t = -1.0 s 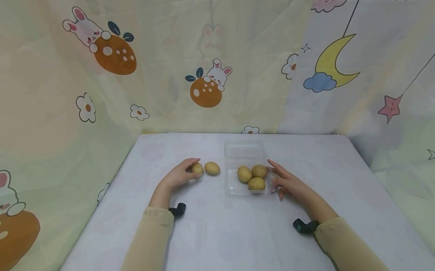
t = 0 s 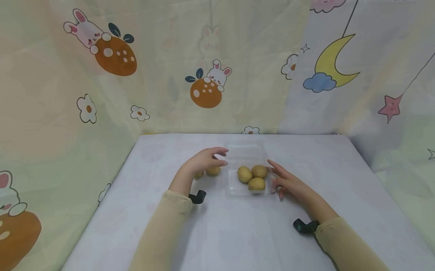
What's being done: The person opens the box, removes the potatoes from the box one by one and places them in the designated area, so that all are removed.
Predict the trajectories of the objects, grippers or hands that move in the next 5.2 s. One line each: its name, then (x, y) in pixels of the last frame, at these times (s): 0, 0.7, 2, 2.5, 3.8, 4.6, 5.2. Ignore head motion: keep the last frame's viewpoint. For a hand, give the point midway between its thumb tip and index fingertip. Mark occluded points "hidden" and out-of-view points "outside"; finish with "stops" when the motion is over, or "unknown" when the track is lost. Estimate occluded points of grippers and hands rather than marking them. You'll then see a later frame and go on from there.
small yellow potato: (245, 174) (245, 174) (245, 175) (246, 175) (247, 173) (247, 170) (237, 164)
left hand: (230, 158) (245, 168) (247, 173) (249, 175) (251, 174) (250, 171) (241, 165)

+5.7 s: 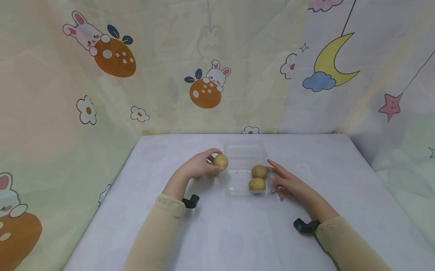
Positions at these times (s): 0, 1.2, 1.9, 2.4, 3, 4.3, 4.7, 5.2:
small yellow potato: (221, 162) (183, 168) stops
left hand: (224, 162) (186, 168) (186, 170) (185, 168) (204, 156) (259, 166) (261, 169) (260, 173)

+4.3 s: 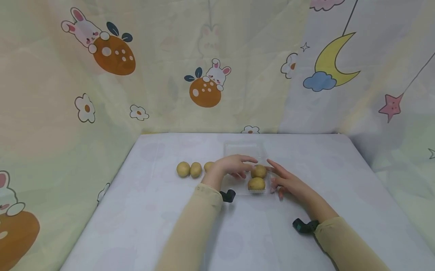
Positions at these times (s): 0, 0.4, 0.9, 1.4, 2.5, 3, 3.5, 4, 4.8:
small brownish potato: (258, 172) (258, 172) (260, 172) (260, 171) (260, 171) (260, 170) (255, 163) (243, 156) (200, 157)
left hand: (258, 166) (261, 169) (259, 173) (259, 174) (261, 175) (261, 175) (256, 165) (244, 158) (200, 158)

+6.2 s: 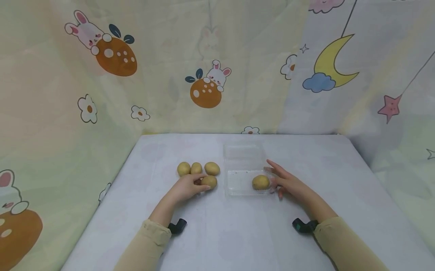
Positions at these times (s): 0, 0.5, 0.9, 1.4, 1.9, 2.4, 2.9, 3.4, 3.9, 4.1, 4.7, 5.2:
left hand: (211, 184) (211, 184) (211, 185) (210, 182) (230, 167) (252, 161) (261, 164) (260, 173) (261, 181) stops

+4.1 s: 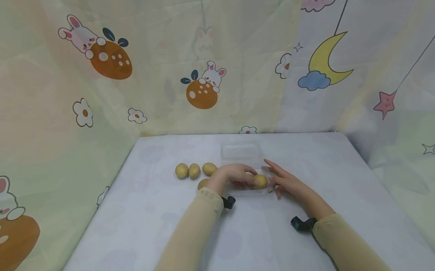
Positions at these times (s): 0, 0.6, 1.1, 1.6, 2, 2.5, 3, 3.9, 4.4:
small yellow potato: (259, 181) (260, 181) (260, 181) (259, 179) (260, 173) (244, 163) (209, 165) (189, 186) (190, 186)
left hand: (260, 181) (261, 184) (261, 183) (261, 179) (261, 174) (245, 165) (210, 167) (189, 189) (191, 189)

